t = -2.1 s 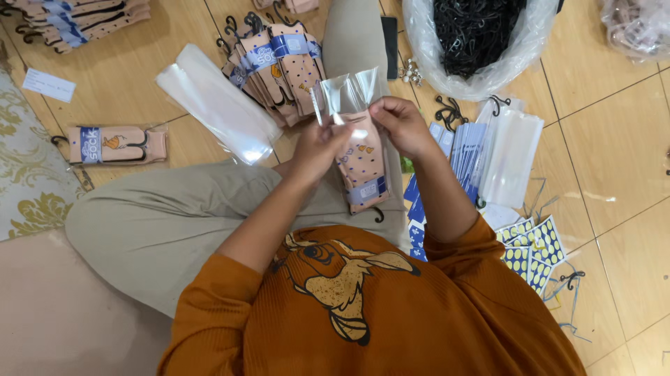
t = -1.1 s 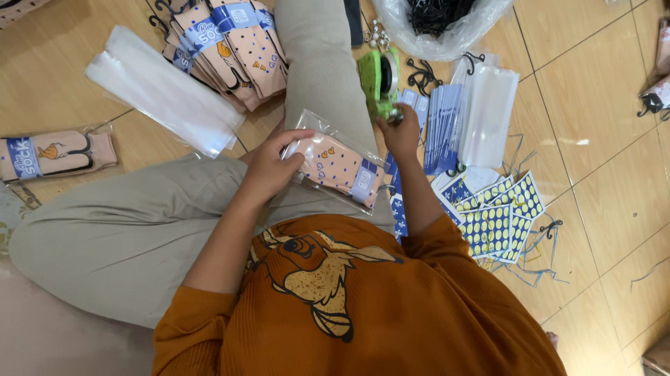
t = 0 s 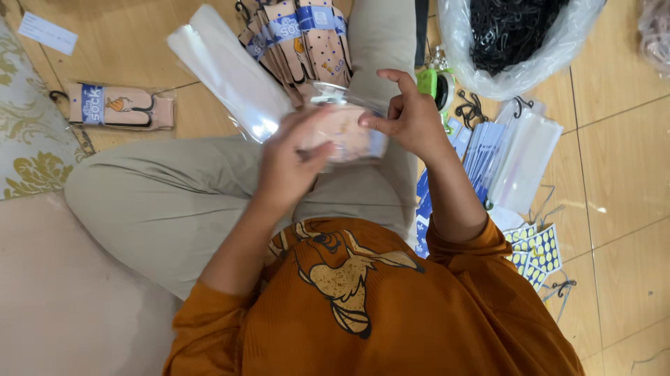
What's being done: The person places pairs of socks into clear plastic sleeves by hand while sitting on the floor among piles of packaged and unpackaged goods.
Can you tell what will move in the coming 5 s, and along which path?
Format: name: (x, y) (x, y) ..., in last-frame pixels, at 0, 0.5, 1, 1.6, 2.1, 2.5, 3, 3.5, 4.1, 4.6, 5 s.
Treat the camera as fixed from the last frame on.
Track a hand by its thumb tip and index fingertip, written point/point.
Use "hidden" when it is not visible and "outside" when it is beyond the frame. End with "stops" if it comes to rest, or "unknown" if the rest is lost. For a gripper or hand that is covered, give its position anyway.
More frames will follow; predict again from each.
pink sock pair in clear sleeve: (343, 129) (107, 42) stops
pink sock pair with blue label: hidden (318, 36) (381, 98) (312, 145) (329, 141) (324, 128) (365, 175) (344, 143) (384, 149) (392, 161) (395, 162)
clear plastic sleeve: hidden hidden (228, 74) (241, 90) (288, 107) (316, 122) (365, 175) (344, 143) (382, 130) (393, 157) (395, 160)
left hand: (332, 143)/(330, 108) (232, 93)/(204, 78) (237, 80)/(226, 73) (243, 91)/(256, 99) (313, 116)/(306, 121) (317, 118)/(321, 118) (353, 143)/(352, 142) (295, 94)/(295, 97) (361, 96)/(366, 94) (375, 131)/(379, 103) (370, 148)/(385, 133)
right hand: (364, 122)/(382, 74) (316, 33)/(326, 31) (380, 123)/(391, 112) (307, 145)/(327, 82) (316, 130)/(330, 80) (317, 119)/(335, 88) (382, 141)/(377, 139) (384, 146)/(387, 146) (408, 92)/(402, 102) (431, 99)/(435, 102) (445, 135)/(439, 140)

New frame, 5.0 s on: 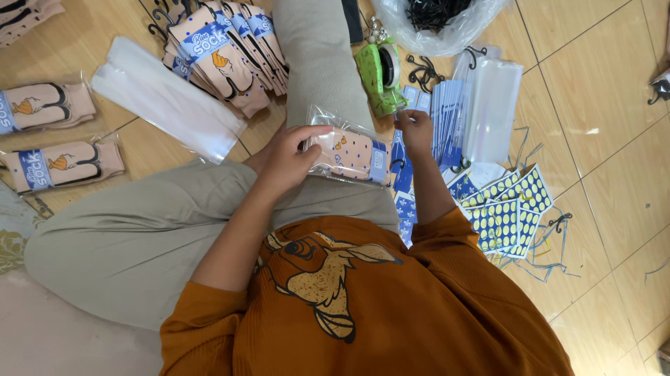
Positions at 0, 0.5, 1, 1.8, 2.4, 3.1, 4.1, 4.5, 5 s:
pink sock pair with blue label: (350, 156) (284, 144) (42, 129) stops
clear plastic sleeve: (350, 154) (282, 143) (42, 129) stops
pink sock pair with blue label: (218, 59) (218, 59) (218, 54) (236, 170) (227, 210) (230, 184) (250, 145) (325, 180) (325, 188)
clear plastic sleeve: hidden hidden hidden (119, 145) (119, 160) (173, 145) (240, 140) (321, 181) (323, 189)
left hand: (322, 147)/(333, 128) (255, 163)/(242, 131) (164, 116)/(139, 102) (72, 132)/(98, 130) (65, 151)/(106, 151) (143, 126)/(165, 140) (231, 131)/(273, 125) (318, 148)/(311, 136) (286, 136)/(284, 136)
right hand: (401, 111)/(398, 116) (310, 141)/(310, 99) (208, 45)/(228, 35) (261, 170)/(261, 139) (262, 204)/(255, 182) (239, 183)/(228, 158) (268, 157)/(253, 101) (299, 135)/(306, 122) (294, 154)/(298, 146)

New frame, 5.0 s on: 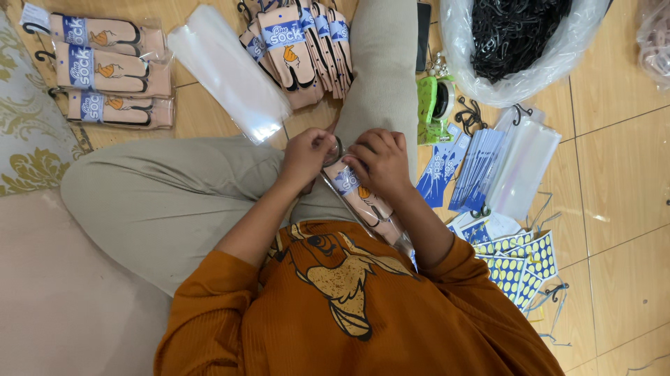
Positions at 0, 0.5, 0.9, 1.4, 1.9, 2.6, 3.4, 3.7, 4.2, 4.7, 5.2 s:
pink sock pair with blue label: (364, 196) (381, 156) (379, 170) (389, 179) (382, 160) (73, 76) (89, 49) stops
clear plastic sleeve: (364, 196) (391, 162) (381, 154) (390, 173) (383, 156) (76, 73) (91, 49) stops
pink sock pair with blue label: (289, 53) (289, 53) (289, 53) (289, 53) (289, 53) (289, 53) (309, 63) (308, 157) (309, 161) (341, 145) (374, 201)
clear plastic sleeve: hidden hidden hidden hidden hidden hidden (224, 83) (234, 99) (270, 130) (329, 136) (374, 201)
left hand: (337, 139)/(334, 138) (385, 232)/(394, 145) (371, 108)/(374, 107) (380, 148)/(384, 109) (351, 143)/(361, 120) (177, 108)/(149, 76) (235, 93)/(226, 92) (200, 79)/(224, 91) (296, 133)/(295, 142) (303, 127)/(340, 133) (373, 167)/(369, 162)
right hand: (344, 157)/(349, 151) (461, 170)/(446, 171) (404, 107)/(401, 113) (418, 127)/(424, 137) (445, 152)/(443, 152) (313, 70)/(313, 52) (319, 52)/(329, 20) (322, 149)/(334, 108) (314, 149)/(339, 102) (342, 152)/(363, 94) (365, 140)/(373, 133)

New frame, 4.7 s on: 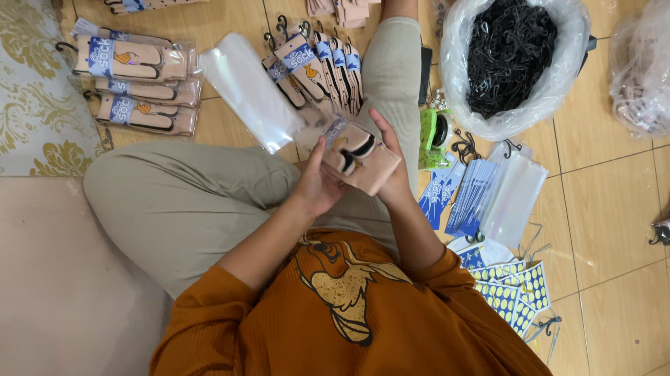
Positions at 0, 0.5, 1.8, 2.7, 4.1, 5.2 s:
pink sock pair with blue label: (356, 151) (381, 210) (409, 171) (399, 176) (129, 56) (129, 56)
clear plastic sleeve: (345, 144) (381, 210) (405, 168) (397, 172) (132, 56) (132, 56)
pink sock pair with blue label: (305, 69) (305, 69) (305, 69) (305, 69) (324, 89) (341, 146)
clear plastic sleeve: hidden hidden hidden hidden (256, 98) (330, 140)
left hand: (323, 134)/(353, 145) (380, 180)/(375, 177) (385, 142)/(405, 145) (386, 173)/(399, 146) (224, 83)/(237, 95) (335, 137)/(332, 143)
right hand: (356, 158)/(378, 109) (375, 153)/(382, 148) (434, 124)/(436, 132) (416, 167)/(425, 134) (328, 80)/(338, 59) (333, 137)/(351, 104)

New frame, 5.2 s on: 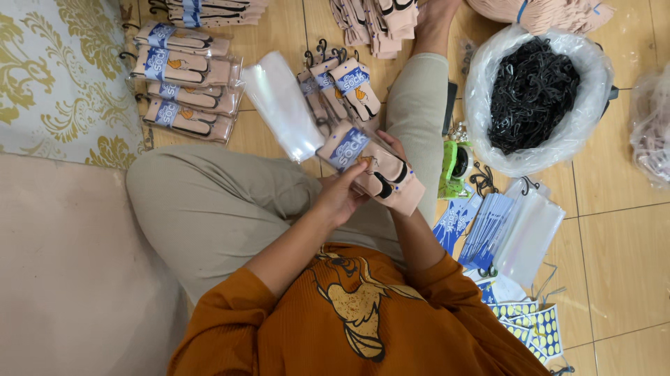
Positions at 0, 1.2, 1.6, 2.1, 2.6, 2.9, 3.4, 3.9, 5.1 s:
pink sock pair with blue label: (371, 167) (385, 185) (427, 185) (430, 207) (409, 201) (410, 197) (203, 72) (172, 76) (172, 76)
clear plastic sleeve: (362, 161) (384, 185) (424, 186) (427, 201) (408, 198) (409, 194) (206, 72) (176, 77) (176, 77)
pink sock pair with blue label: (356, 89) (356, 89) (356, 89) (356, 89) (356, 89) (356, 89) (356, 89) (356, 86) (350, 173)
clear plastic sleeve: hidden hidden hidden hidden hidden hidden hidden (277, 103) (321, 141)
left hand: (367, 158)/(361, 164) (357, 137)/(355, 144) (443, 188)/(419, 182) (410, 167)/(423, 175) (387, 178)/(402, 166) (395, 186)/(405, 163) (295, 120)/(291, 96) (260, 113)/(244, 94) (341, 158)/(336, 159)
right hand: (363, 158)/(383, 130) (417, 184)/(420, 183) (476, 175)/(465, 181) (454, 166)/(458, 176) (466, 187)/(463, 188) (457, 194)/(454, 186) (362, 103)/(368, 92) (355, 76)/(364, 68) (347, 154)/(361, 123)

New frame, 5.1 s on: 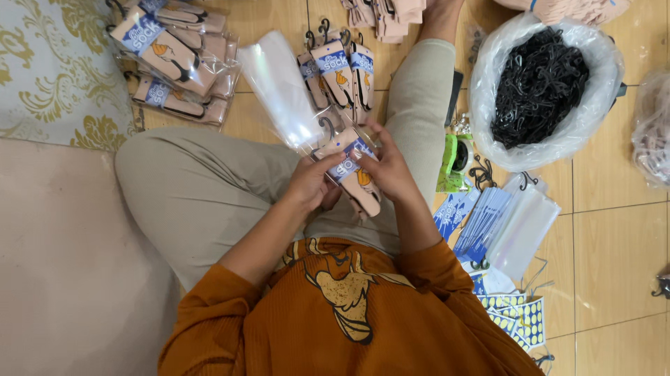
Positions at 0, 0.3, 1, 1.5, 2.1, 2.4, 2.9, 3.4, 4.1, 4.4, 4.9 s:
pink sock pair with blue label: (353, 169) (360, 166) (389, 217) (378, 222) (420, 171) (419, 194) (425, 221) (426, 219) (352, 140) (166, 39) (166, 39)
clear plastic sleeve: (325, 136) (352, 158) (389, 217) (379, 222) (422, 169) (421, 177) (427, 220) (427, 217) (349, 139) (171, 40) (171, 40)
left hand: (345, 154)/(339, 154) (361, 159)/(354, 160) (389, 191)/(382, 191) (374, 168)/(370, 163) (423, 197)/(412, 173) (420, 143)/(421, 135) (408, 200)/(424, 192) (401, 199)/(421, 193) (331, 155)/(344, 125) (295, 106)/(279, 84) (280, 100)/(280, 105)
right hand: (351, 150)/(367, 119) (367, 157)/(363, 144) (384, 176)/(394, 170) (367, 182)/(378, 182) (517, 230)/(472, 204) (448, 148)/(440, 155) (464, 173)/(472, 170) (470, 200)/(468, 204) (407, 159)/(426, 147) (365, 77)/(374, 73) (367, 71)/(371, 69)

